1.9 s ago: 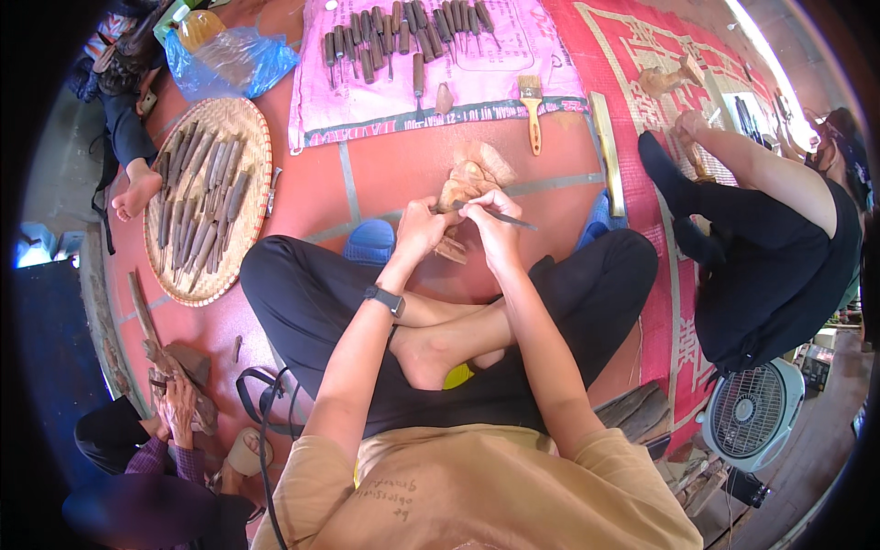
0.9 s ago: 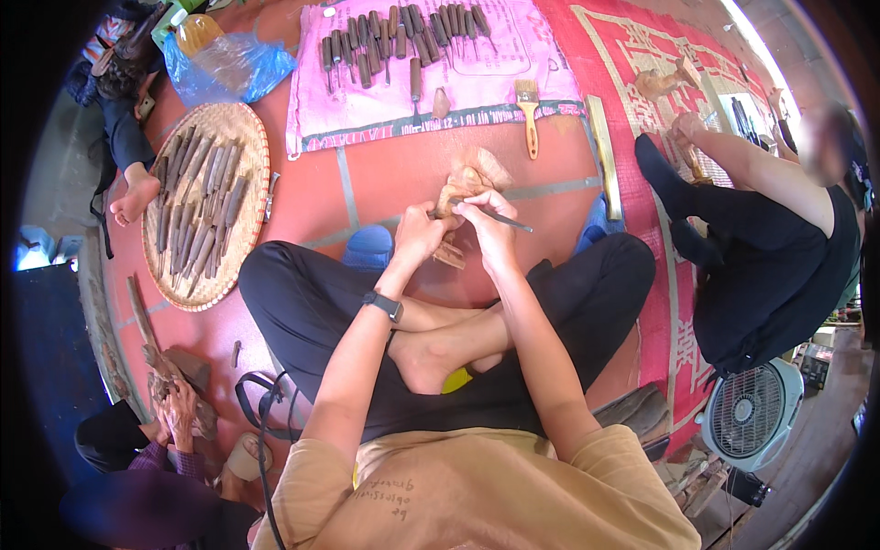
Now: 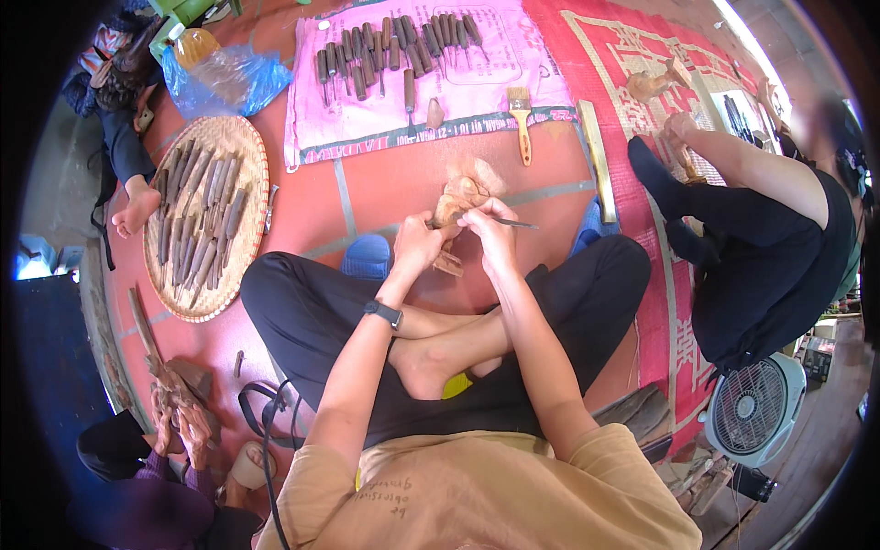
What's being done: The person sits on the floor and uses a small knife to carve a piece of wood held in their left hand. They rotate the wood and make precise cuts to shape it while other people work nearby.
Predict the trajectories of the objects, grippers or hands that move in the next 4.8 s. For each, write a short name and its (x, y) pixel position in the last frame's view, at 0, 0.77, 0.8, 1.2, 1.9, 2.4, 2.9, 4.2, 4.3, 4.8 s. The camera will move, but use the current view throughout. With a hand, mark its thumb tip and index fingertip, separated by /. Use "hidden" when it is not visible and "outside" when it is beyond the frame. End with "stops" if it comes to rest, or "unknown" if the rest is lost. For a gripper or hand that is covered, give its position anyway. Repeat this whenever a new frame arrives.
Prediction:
thin metal carving knife: (500, 221) (487, 223) (488, 223) (481, 223) stops

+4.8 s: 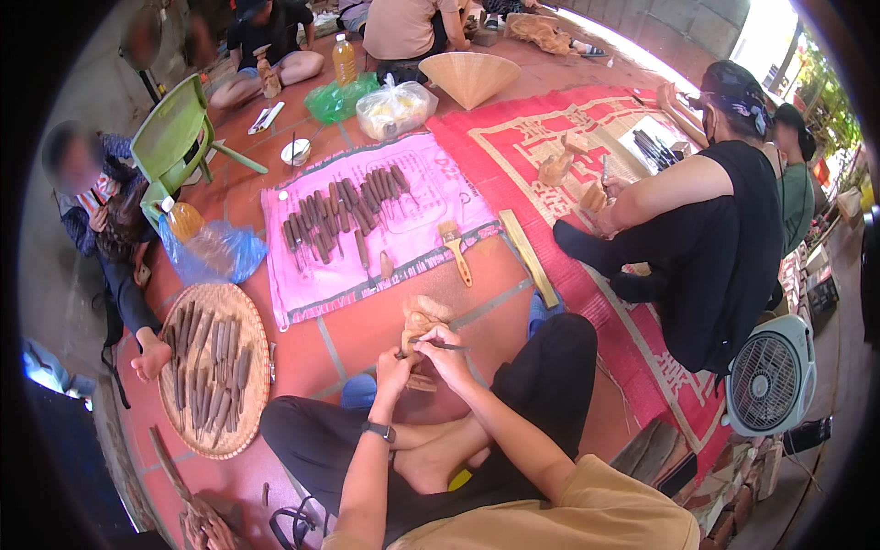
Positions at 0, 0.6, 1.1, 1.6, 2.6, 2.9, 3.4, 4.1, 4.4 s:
left hand: (420, 354)/(417, 353) (427, 351)/(417, 351) (420, 354)/(416, 353) (414, 354)/(412, 352) (402, 346)/(406, 358) (411, 345)/(416, 354) (423, 347)/(420, 349) stops

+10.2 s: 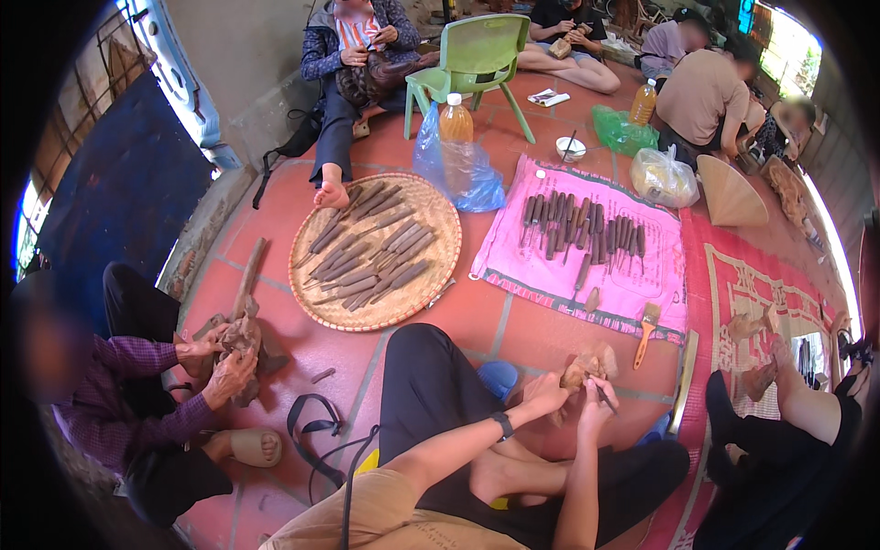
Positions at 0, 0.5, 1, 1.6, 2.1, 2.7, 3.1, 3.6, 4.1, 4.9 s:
thin metal carving knife: (604, 396) (592, 392) (600, 395) (587, 390) (604, 396) (601, 395) (610, 398) (599, 392) stops

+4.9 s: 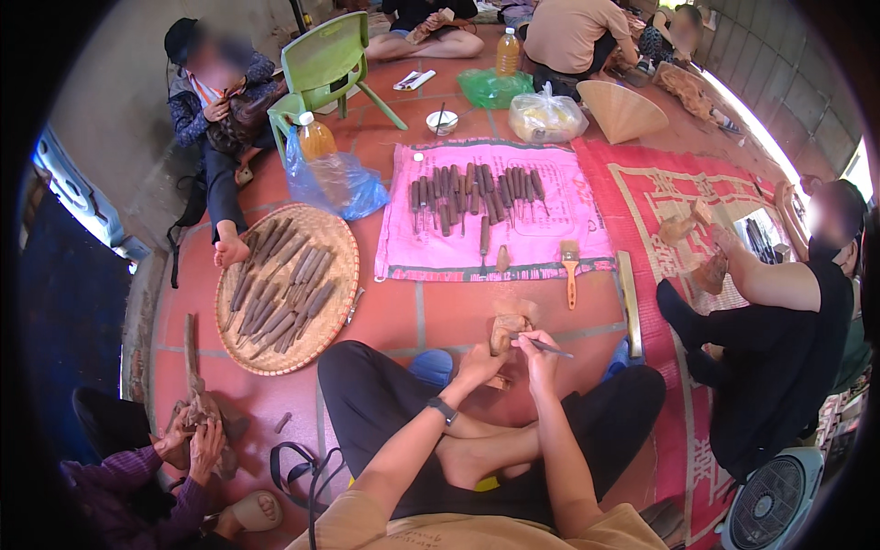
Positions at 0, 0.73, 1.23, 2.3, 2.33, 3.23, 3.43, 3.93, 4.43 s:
light wooden figurine: (505, 335) (506, 332) (507, 331) (506, 332) (507, 332) (507, 331) (495, 323) (417, 293) (465, 291)
thin metal carving knife: (545, 346) (544, 347) (537, 345) (541, 345) (541, 345) (555, 351) (554, 362) (466, 436) (501, 450)
left hand: (512, 353)/(496, 354) (511, 354)/(492, 330) (510, 352)/(492, 344) (510, 352)/(495, 343) (511, 352)/(495, 343) (509, 352)/(495, 353) (497, 341)/(488, 331) (421, 302)/(434, 305) (475, 315)/(474, 310)
right hand: (522, 336)/(522, 337) (522, 337)/(522, 337) (515, 339)/(515, 337) (521, 338)/(521, 334) (520, 338)/(519, 334) (533, 336)/(533, 336) (535, 347)/(532, 349) (432, 424)/(433, 421) (466, 432)/(467, 426)

